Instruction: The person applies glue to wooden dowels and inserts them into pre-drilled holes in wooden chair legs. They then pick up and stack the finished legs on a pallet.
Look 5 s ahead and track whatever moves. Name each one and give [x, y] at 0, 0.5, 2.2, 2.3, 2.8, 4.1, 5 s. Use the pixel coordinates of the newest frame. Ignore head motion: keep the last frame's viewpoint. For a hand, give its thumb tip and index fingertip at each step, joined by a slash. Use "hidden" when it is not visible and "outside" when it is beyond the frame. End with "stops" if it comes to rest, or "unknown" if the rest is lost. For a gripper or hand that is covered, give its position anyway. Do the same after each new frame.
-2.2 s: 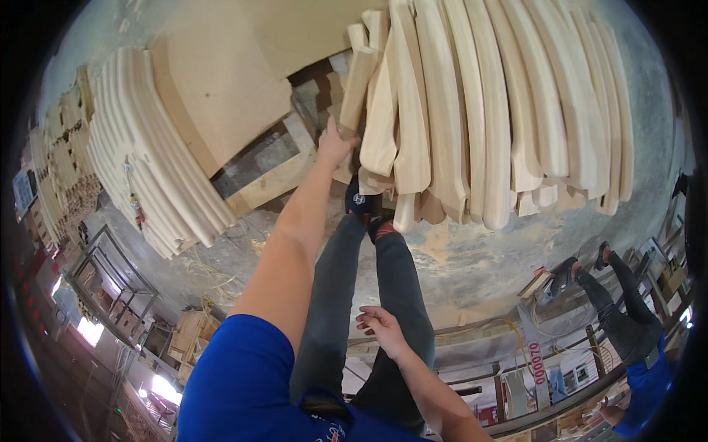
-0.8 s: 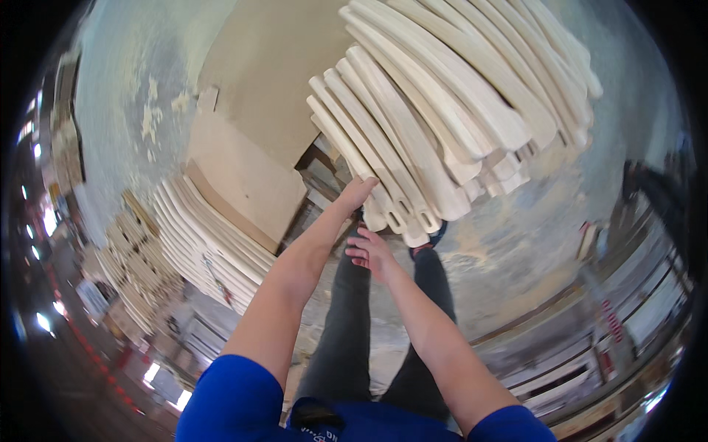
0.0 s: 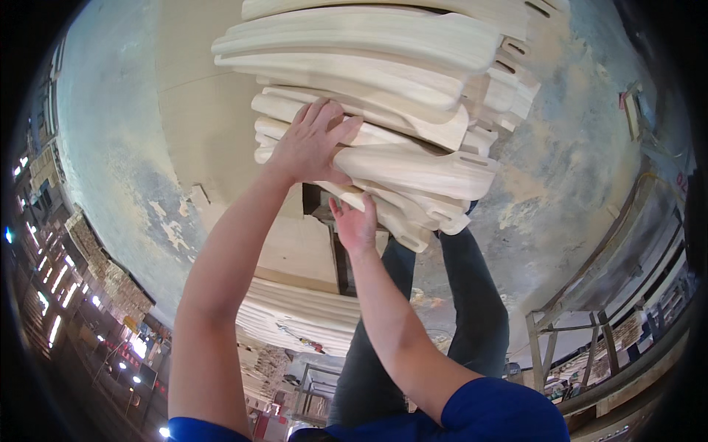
bundle of pale wooden chair legs: [371, 166] [382, 180] outside outside outside hidden hidden
left hand: [342, 174]/[360, 119] [357, 199]/[376, 140] outside outside outside outside [363, 350]/[362, 336]
right hand: [365, 192]/[358, 180] [376, 207]/[375, 187] outside/[597, 418] outside outside outside [501, 393]/[503, 381]

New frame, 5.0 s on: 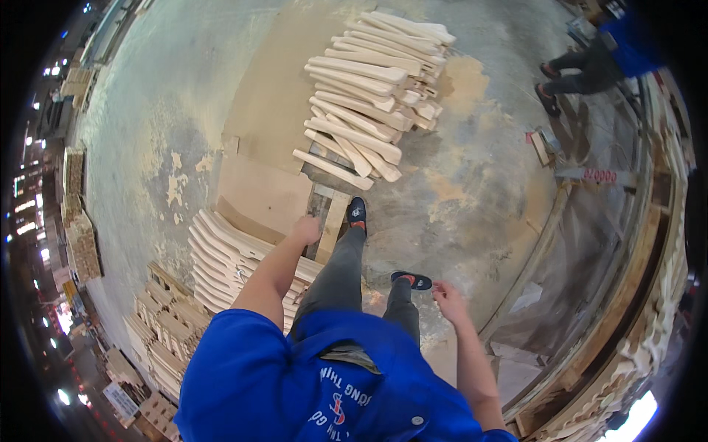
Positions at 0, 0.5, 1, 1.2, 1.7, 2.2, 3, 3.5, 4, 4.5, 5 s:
bundle of pale wooden chair legs: [345, 149] [345, 149] [335, 177] [349, 153] [357, 149] [363, 161] [412, 207] [521, 297] outside outside outside
left hand: [320, 230]/[322, 223] [320, 167]/[320, 162] [317, 179]/[320, 172] [333, 158]/[338, 147] [350, 145]/[352, 126] [346, 169]/[359, 148] [411, 213]/[412, 204] [479, 321]/[502, 285] outside/[558, 441] outside outside
right hand: [432, 294]/[432, 284] [355, 237]/[352, 237] [328, 207]/[331, 208] [340, 167]/[342, 164] [361, 160]/[353, 155] [370, 169]/[363, 162] [421, 214]/[418, 210] [492, 322]/[514, 290] outside outside outside

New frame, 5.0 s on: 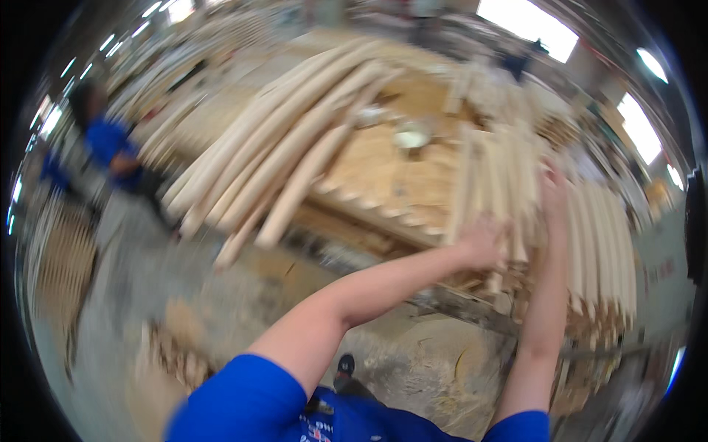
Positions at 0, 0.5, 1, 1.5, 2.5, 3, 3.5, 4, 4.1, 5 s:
bundle of pale wooden chair legs: hidden [198, 427] [198, 427] [200, 427] [219, 427] [219, 424] [232, 426] [232, 430] [228, 427] [235, 381]
left hand: [484, 252]/[485, 220] [225, 435]/[220, 427] outside [182, 431]/[171, 428] [206, 433]/[198, 422] [206, 433]/[194, 417] [209, 428]/[208, 421] [196, 423]/[205, 421] [193, 421]/[204, 419] [206, 381]/[201, 368]
right hand: [518, 174]/[520, 164] [277, 406]/[272, 403] [244, 441]/outside [229, 424]/[232, 426] unknown

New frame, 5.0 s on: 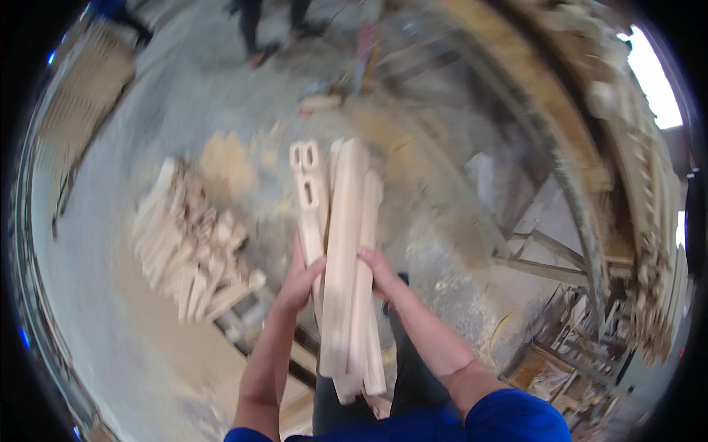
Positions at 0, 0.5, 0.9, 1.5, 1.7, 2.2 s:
bundle of pale wooden chair legs: [343, 265] [584, 271] [663, 252] [656, 210] [648, 205] [644, 211]
left hand: [318, 260]/[302, 233] [575, 397]/[533, 219] unknown
right hand: [352, 248]/[341, 247] [611, 325]/[570, 229] unknown

